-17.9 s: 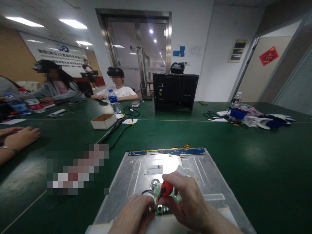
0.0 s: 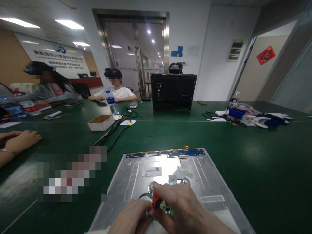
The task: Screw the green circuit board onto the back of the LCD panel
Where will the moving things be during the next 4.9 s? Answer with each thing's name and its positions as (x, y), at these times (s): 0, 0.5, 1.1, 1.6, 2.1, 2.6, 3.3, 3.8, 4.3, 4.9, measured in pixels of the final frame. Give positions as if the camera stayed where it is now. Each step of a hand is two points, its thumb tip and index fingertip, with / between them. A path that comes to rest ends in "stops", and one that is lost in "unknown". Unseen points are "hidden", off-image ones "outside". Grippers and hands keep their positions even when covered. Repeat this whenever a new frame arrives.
right hand: (156, 212)/(151, 190) (158, 210)/(149, 191) (157, 209)/(149, 191) (146, 214)/(153, 198) (153, 210)/(153, 196) (150, 215)/(151, 200) (156, 211)/(151, 201) (152, 209)/(151, 201) (149, 212)/(151, 201) (154, 206)/(152, 200)

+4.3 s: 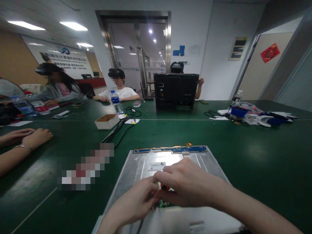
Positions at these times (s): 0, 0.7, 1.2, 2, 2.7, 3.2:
right hand: (158, 195)/(160, 187) (162, 191)/(160, 186) (159, 191)/(163, 183) (164, 195)/(160, 186) (163, 195)/(159, 186) (157, 198)/(162, 187)

